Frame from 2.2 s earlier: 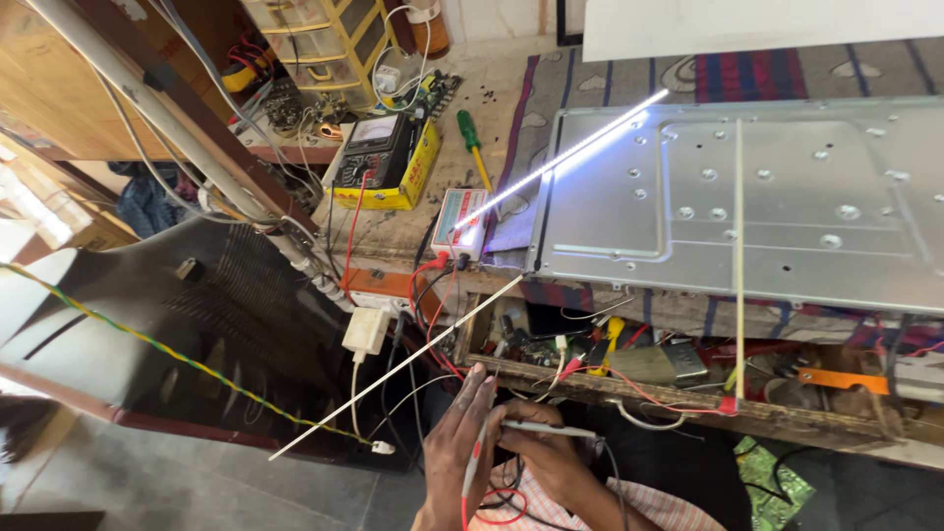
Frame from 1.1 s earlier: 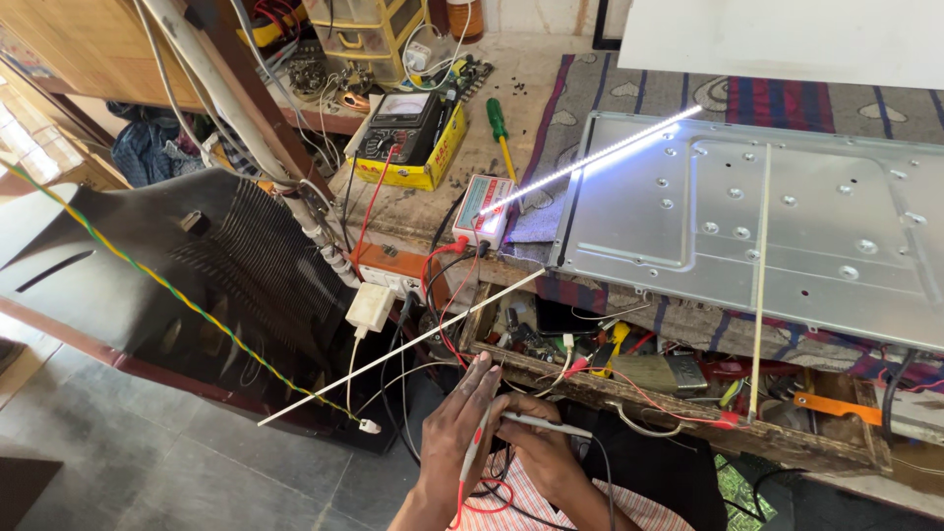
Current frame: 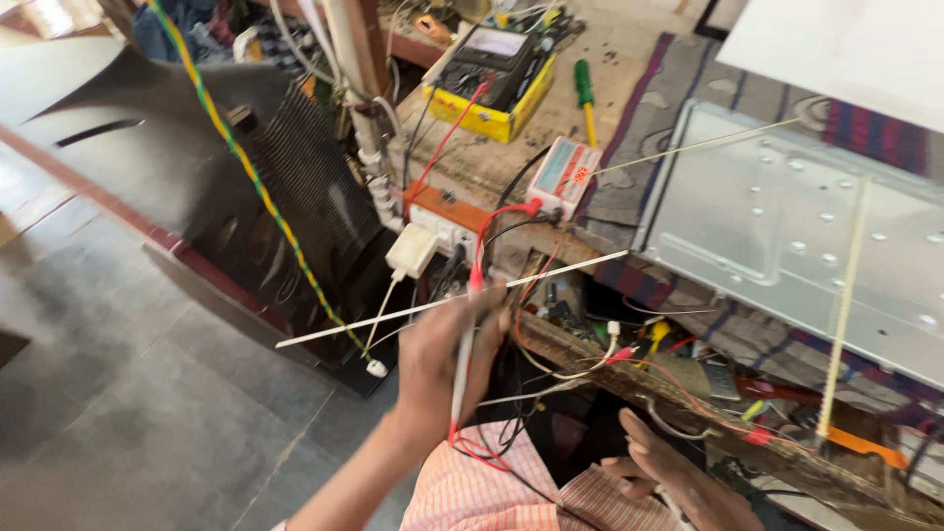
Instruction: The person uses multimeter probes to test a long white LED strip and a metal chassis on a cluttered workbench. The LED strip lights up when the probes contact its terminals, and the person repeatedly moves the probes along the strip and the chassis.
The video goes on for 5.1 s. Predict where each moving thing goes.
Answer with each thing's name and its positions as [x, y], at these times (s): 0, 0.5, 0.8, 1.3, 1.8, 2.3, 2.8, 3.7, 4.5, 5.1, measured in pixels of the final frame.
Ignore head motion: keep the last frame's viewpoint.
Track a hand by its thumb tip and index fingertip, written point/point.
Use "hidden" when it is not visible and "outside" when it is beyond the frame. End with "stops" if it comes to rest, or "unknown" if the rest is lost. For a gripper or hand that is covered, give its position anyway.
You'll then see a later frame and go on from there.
red-tipped test probe: [466, 351] [562, 183] [558, 190] [521, 221] [401, 271] [23, 329] outside [7, 467] [176, 362] [677, 293]
black-tipped test probe: [673, 506] [795, 517] [902, 527] [886, 508] hidden hidden hidden hidden outside outside
LED strip with red lead: [696, 146] [696, 146] [696, 149] [753, 123] [611, 114] [157, 202] outside [92, 217] [401, 377] outside
yellowish LED strip: [844, 302] [844, 302] [844, 302] [848, 303] outside [592, 457] [434, 445] [389, 409] hidden hidden
left hand: [499, 321]/[496, 292] [581, 174]/[571, 139] [562, 177]/[577, 144] [587, 207]/[579, 159] [467, 234]/[450, 191] [100, 283]/[54, 244] outside [79, 341]/outside [193, 369]/[177, 339] [738, 255]/[734, 230]
right hand: [653, 506]/[639, 444] [829, 493]/[833, 408] [871, 439]/[902, 422] [815, 423]/[849, 402] [894, 463]/[932, 454] outside/[694, 527] [493, 486]/[487, 453] [455, 460]/[452, 426] [603, 506]/[578, 475] [725, 508]/[724, 470]

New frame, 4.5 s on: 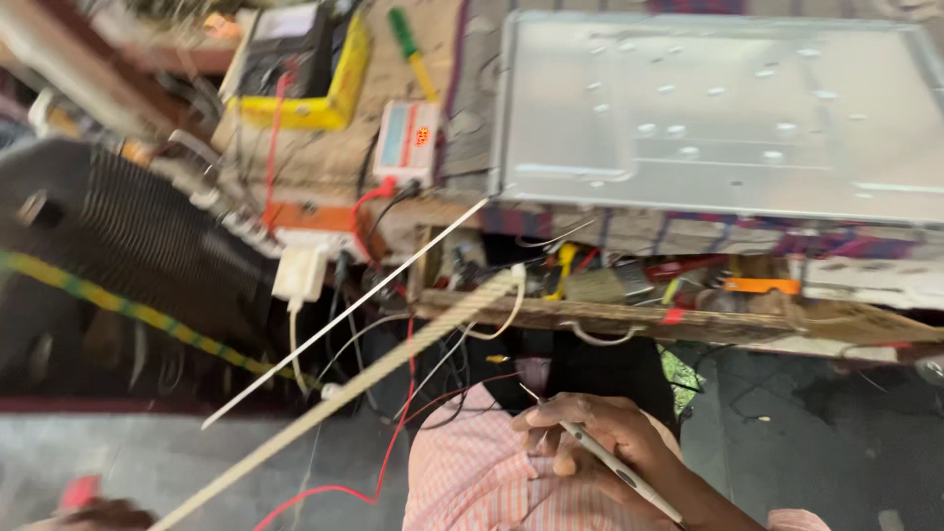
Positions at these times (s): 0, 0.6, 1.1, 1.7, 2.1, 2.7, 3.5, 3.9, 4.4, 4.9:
red-tipped test probe: [80, 494] [531, 223] [624, 270] [332, 438] [338, 413] [354, 433] [320, 455] [322, 445] [319, 454] [309, 431]
black-tipped test probe: [612, 463] [696, 416] [717, 388] [539, 323] [499, 259] [518, 261] [447, 382] [441, 392] [387, 371] [398, 363]
LED strip with red lead: [339, 398] [728, 11] [667, 123] [597, 152] [597, 152] hidden hidden hidden hidden hidden
long white LED strip: [347, 313] [347, 313] [347, 313] [347, 313] [327, 304] [352, 322] [168, 400] [168, 400] [186, 372] [202, 362]
left hand: [104, 493]/[70, 471] [571, 165]/[557, 143] [636, 255]/[646, 200] [340, 404]/[340, 366] [342, 381]/[347, 350] [365, 399]/[371, 374] [318, 438]/[318, 387] [327, 412]/[329, 405] [319, 423]/[344, 409] [306, 394]/[323, 382]
right hand: [557, 435]/[532, 415] [654, 392]/[646, 357] [692, 392]/[682, 352] [502, 288]/[482, 270] [448, 224]/[444, 229] [463, 231]/[468, 242] [408, 367]/[412, 323] [390, 380]/[386, 343] [338, 349]/[320, 310] [348, 342]/[338, 300]

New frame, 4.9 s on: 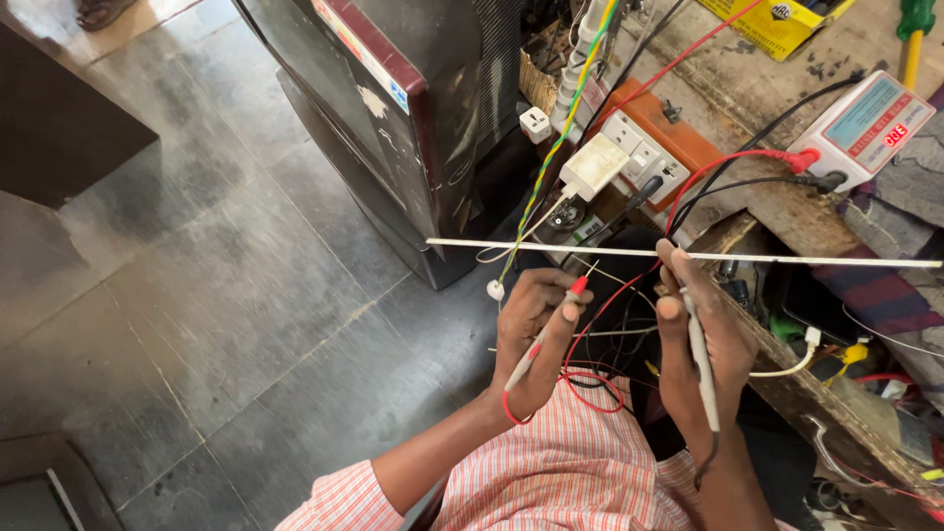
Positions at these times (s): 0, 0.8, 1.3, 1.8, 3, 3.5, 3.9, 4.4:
red-tipped test probe: [543, 335] [420, 340] [319, 360] [311, 374] [310, 388] [308, 429] [296, 423] [292, 431]
black-tipped test probe: [699, 358] [722, 386] [708, 352] [573, 432] [511, 384] [500, 384] [506, 422] [450, 414]
long white LED strip: [687, 255] [618, 293] [544, 299] [556, 352] [592, 353] [555, 346] [493, 344] [447, 353]
left hand: [573, 306]/[579, 302] [430, 303]/[449, 296] [323, 307]/[352, 309] [321, 321]/[347, 323] [328, 337]/[345, 344] [323, 373]/[345, 376] [307, 366]/[331, 373] [303, 376]/[324, 389]
right hand: [660, 297]/[677, 251] [688, 336]/[702, 282] [663, 323]/[679, 279] [520, 362]/[512, 299] [452, 324]/[453, 282] [449, 319]/[452, 279] [464, 341]/[463, 296] [394, 372]/[393, 336]

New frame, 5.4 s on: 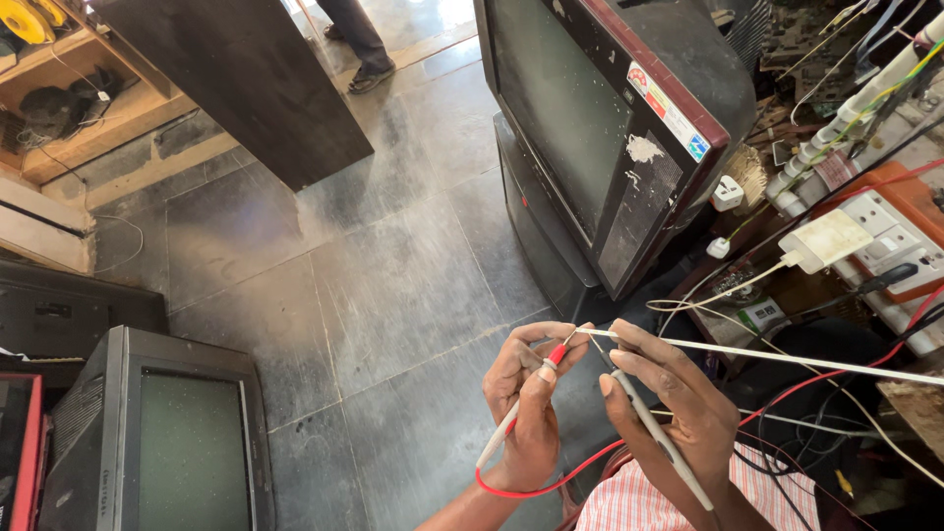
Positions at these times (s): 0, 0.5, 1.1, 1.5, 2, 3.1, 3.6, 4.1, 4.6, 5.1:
red-tipped test probe: [521, 404] [519, 406] [517, 402] [516, 401] [517, 401] [518, 401] [572, 451] [633, 472] [679, 478] outside
black-tipped test probe: [659, 435] [657, 437] [652, 436] [650, 433] [651, 433] [659, 437] [671, 479] [599, 457] [623, 444] [612, 438]
left hand: [543, 363]/[549, 383] [541, 364]/[551, 382] [542, 365]/[554, 380] [542, 365]/[551, 381] [541, 365]/[553, 380] [545, 369]/[553, 385] [595, 406]/[582, 399] [635, 452]/[623, 432] [677, 454]/[690, 423] [690, 429]/[677, 411]
right hand: [606, 382]/[616, 351] [601, 382]/[612, 351] [597, 381]/[608, 350] [600, 378]/[609, 346] [599, 379]/[608, 347] [604, 382]/[610, 354] [627, 431]/[658, 419] [671, 473]/[649, 432] [717, 492]/[701, 450] [874, 481]/[892, 455]

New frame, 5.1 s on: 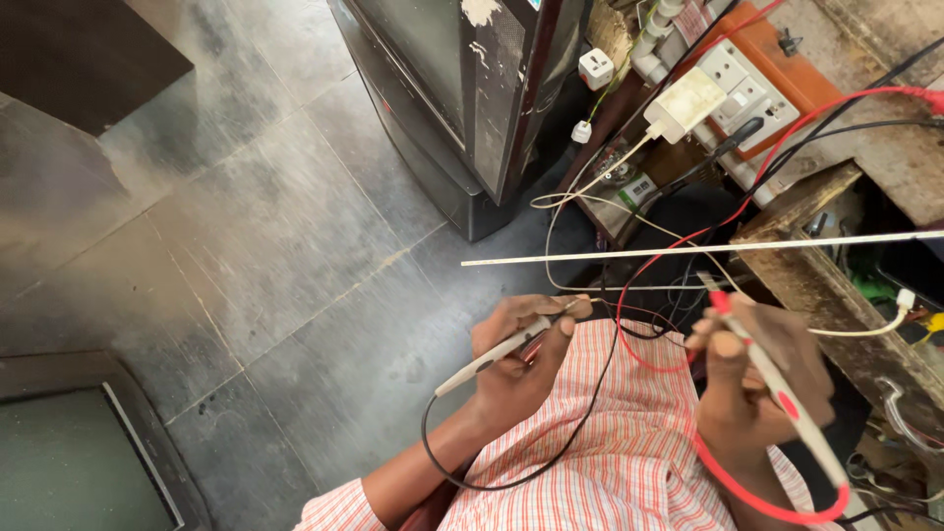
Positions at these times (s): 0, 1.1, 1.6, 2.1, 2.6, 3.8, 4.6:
red-tipped test probe: [773, 383] [703, 316] [705, 318] [705, 330] [706, 342] [691, 351] [691, 353]
black-tipped test probe: [499, 351] [507, 326] [527, 340] [531, 347] [532, 334] [537, 337] [538, 341]
long white LED strip: [723, 248] [731, 249] [743, 249] [760, 253] [761, 252] [755, 256] [746, 256]
left hand: [570, 323]/[557, 309] [565, 300]/[560, 280] [593, 309]/[582, 279] [599, 309]/[591, 275] [597, 296]/[592, 268] [599, 299]/[595, 273] [599, 303]/[596, 275]
right hand: [724, 334]/[738, 306] [656, 283]/[664, 255] [653, 284]/[661, 259] unknown

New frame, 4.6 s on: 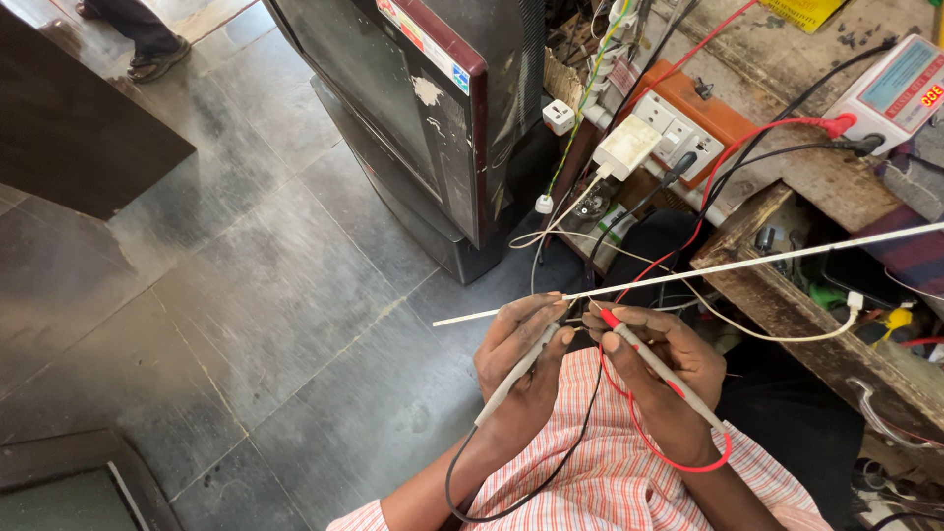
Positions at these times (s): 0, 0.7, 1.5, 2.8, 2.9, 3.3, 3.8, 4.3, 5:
red-tipped test probe: [661, 369] [652, 370] [606, 419] [551, 403] [551, 401] [545, 387] [499, 375] [504, 362] [507, 364]
black-tipped test probe: [518, 372] [514, 375] [517, 405] [678, 397] [671, 397] [676, 385] [653, 379] [640, 355] [638, 356]
long white LED strip: [693, 273] [661, 281] [700, 265] [700, 265] [700, 265] [700, 265] [700, 265] [671, 267] [670, 271]
left hand: [569, 329]/[563, 304] [566, 330]/[556, 308] [564, 354]/[551, 324] [603, 379]/[598, 357] [612, 387]/[605, 360] [595, 375]/[589, 351] [535, 336]/[520, 324] [542, 327]/[525, 317] [545, 328]/[530, 319]
right hand: [611, 337]/[612, 311] [606, 341]/[606, 318] [578, 377]/[580, 352] [622, 370]/[632, 335] [619, 372]/[620, 342] [633, 358]/[633, 324] [607, 341]/[616, 313] [591, 323]/[595, 296] [585, 328]/[591, 302]

